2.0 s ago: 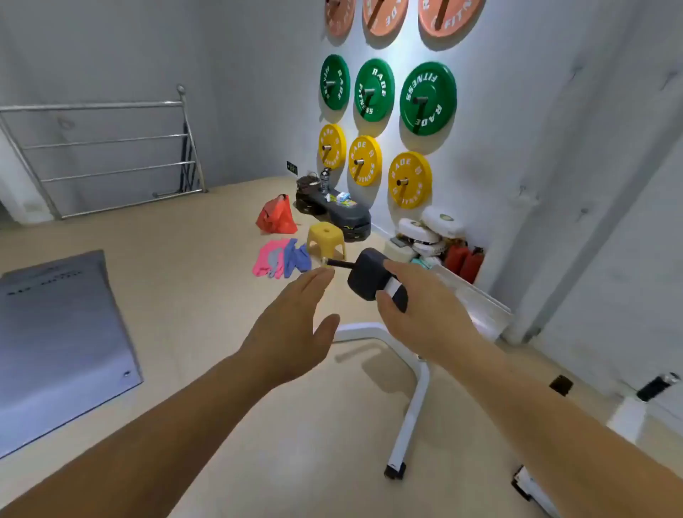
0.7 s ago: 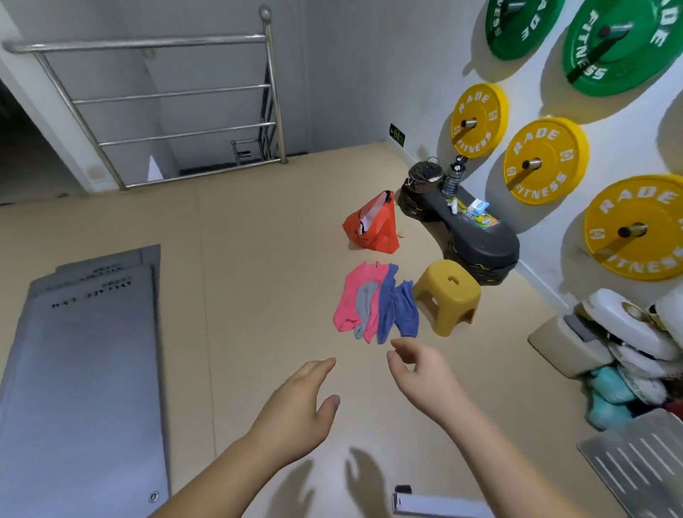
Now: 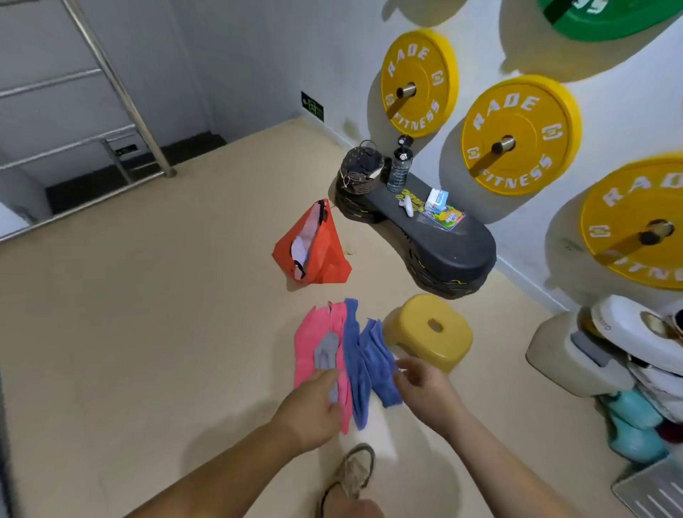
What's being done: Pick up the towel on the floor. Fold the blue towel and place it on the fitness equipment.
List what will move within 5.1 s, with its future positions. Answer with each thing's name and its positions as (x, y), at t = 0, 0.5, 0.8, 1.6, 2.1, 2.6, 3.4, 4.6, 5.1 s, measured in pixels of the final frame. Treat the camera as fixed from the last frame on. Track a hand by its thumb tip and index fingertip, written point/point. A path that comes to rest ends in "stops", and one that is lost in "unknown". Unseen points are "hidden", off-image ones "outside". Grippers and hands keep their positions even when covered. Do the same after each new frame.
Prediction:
blue towel: (355, 361) (355, 361) (355, 361) (344, 342) (360, 285) (439, 367) hidden hidden hidden
pink towel: (311, 344) (311, 344) (309, 349) (328, 360) (334, 294) (397, 348) hidden hidden outside
bundle of blue, grey and pink towels: (347, 361) (347, 361) (345, 365) (339, 355) (349, 290) (416, 360) hidden hidden hidden
left hand: (338, 406)/(340, 387) (332, 345)/(332, 339) (320, 353)/(316, 359) (344, 341)/(343, 337) (360, 282)/(356, 255) (436, 350)/(460, 298) unknown
right hand: (398, 375)/(396, 377) (383, 345)/(382, 345) (367, 353)/(375, 358) (342, 337)/(341, 341) (361, 272)/(371, 259) (453, 359)/(496, 327) unknown

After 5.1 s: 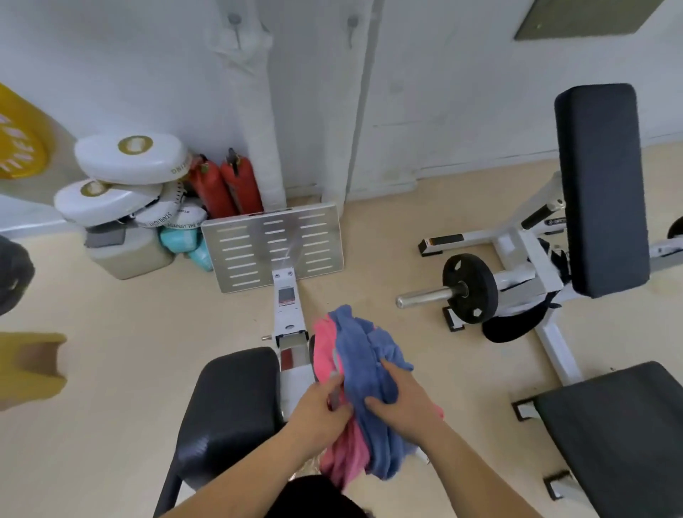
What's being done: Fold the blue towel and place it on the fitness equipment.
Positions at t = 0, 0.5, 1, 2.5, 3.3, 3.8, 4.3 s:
blue towel: (365, 385) (375, 392) (362, 406) outside hidden outside outside
pink towel: (334, 401) (345, 413) outside stops
bundle of blue, grey and pink towels: (363, 393) (370, 399) (401, 490) stops
left hand: (349, 405)/(359, 393) (356, 400)/(349, 408) (335, 406)/(332, 424) outside unknown
right hand: (366, 401)/(372, 364) (396, 400)/(385, 380) (396, 415)/(388, 409) (362, 505)/outside unknown

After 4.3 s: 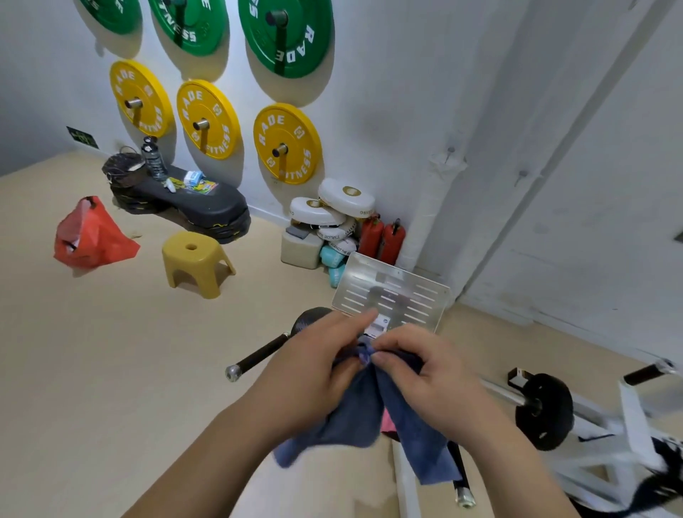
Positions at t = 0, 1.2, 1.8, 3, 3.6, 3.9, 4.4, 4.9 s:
blue towel: (368, 411) (359, 424) (348, 430) (398, 428) (410, 442) (421, 440) (451, 421) (538, 463)
left hand: (363, 356)/(384, 319) (354, 359)/(369, 356) (349, 371)/(366, 361) (350, 403)/(363, 402) (401, 415)/(407, 404) (404, 429)/(396, 432) (397, 444)/(389, 441) (457, 406)/(463, 410)
right hand: (375, 355)/(366, 357) (370, 357)/(359, 350) (373, 388)/(365, 364) (409, 367)/(404, 371) (414, 375)/(410, 381) (438, 374)/(436, 373) (512, 361)/(513, 362) outside/(679, 463)

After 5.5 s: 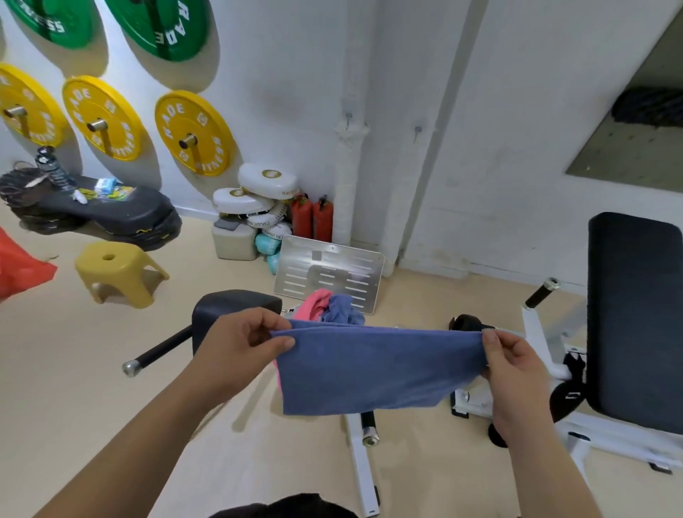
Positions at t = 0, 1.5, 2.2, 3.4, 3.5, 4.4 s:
blue towel: (374, 366) (370, 389) (343, 366) (276, 336) (253, 315) (221, 264)
left hand: (290, 339)/(291, 335) (361, 338)/(378, 323) (338, 341)/(341, 337) (245, 288)/(259, 283) (222, 280)/(237, 277) (219, 241)/(222, 242)
right hand: (488, 335)/(483, 333) (377, 338)/(379, 337) (379, 337)/(378, 323) (327, 298)/(321, 299) (304, 290)/(297, 288) (257, 246)/(257, 248)

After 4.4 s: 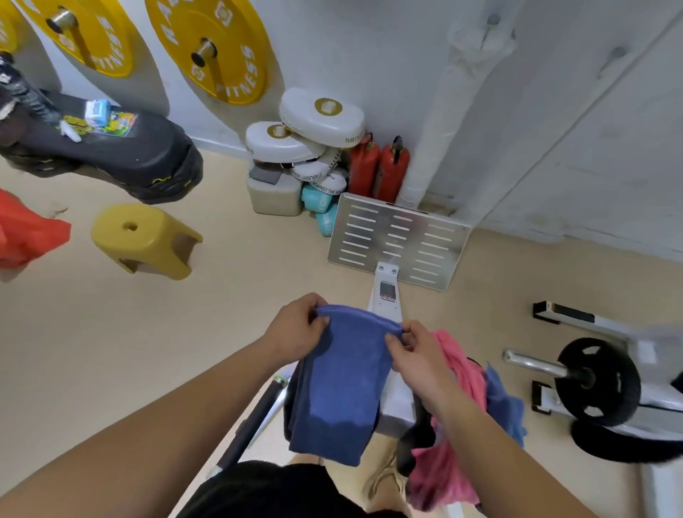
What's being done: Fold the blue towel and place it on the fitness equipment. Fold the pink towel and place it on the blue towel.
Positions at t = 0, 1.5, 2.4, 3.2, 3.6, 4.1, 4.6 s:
blue towel: (341, 382) (341, 390) (339, 398) (330, 400) stops
pink towel: (448, 427) (448, 427) (448, 427) (427, 414) (431, 414) (466, 421) (553, 477)
left hand: (322, 318)/(325, 318) (322, 385)/(323, 370) (307, 404)/(327, 368) (482, 442)/(478, 449) (516, 458)/(504, 478) outside/(673, 516) outside
right hand: (390, 336)/(389, 339) (354, 415)/(357, 380) (351, 425)/(370, 366) (519, 485)/(509, 445) (515, 477)/(504, 447) outside outside

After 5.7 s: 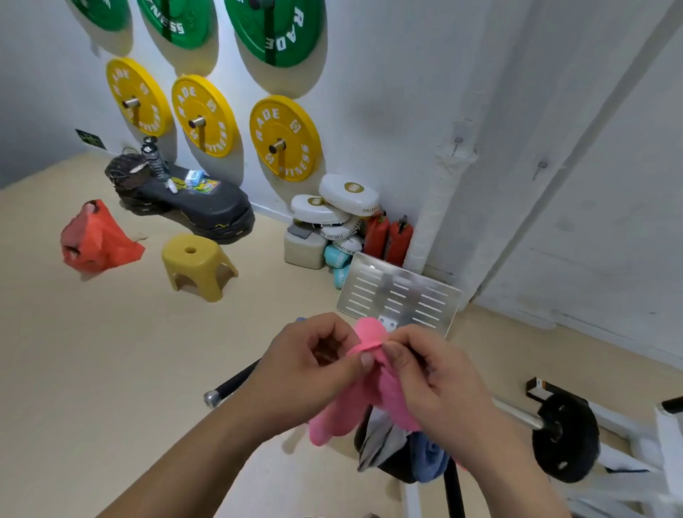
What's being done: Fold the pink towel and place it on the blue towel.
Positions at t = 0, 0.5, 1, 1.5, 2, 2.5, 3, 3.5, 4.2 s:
pink towel: (365, 385) (297, 411) (349, 414) (324, 439) (290, 497) (318, 495) (314, 446) outside outside
left hand: (366, 357)/(358, 359) (206, 428)/(192, 432) (186, 415)/(208, 420) (205, 405)/(212, 416) (276, 444)/(292, 420) (282, 448)/(290, 449) (221, 409)/(225, 410) (302, 466)/(319, 454) (290, 469)/(305, 452)
right hand: (386, 346)/(378, 360) (357, 342)/(346, 357) (423, 349)/(410, 363) (439, 371)/(422, 389) (312, 427)/(289, 435) (331, 460)/(312, 462) (388, 449)/(363, 443) (309, 453)/(300, 470) (301, 476)/(287, 476)

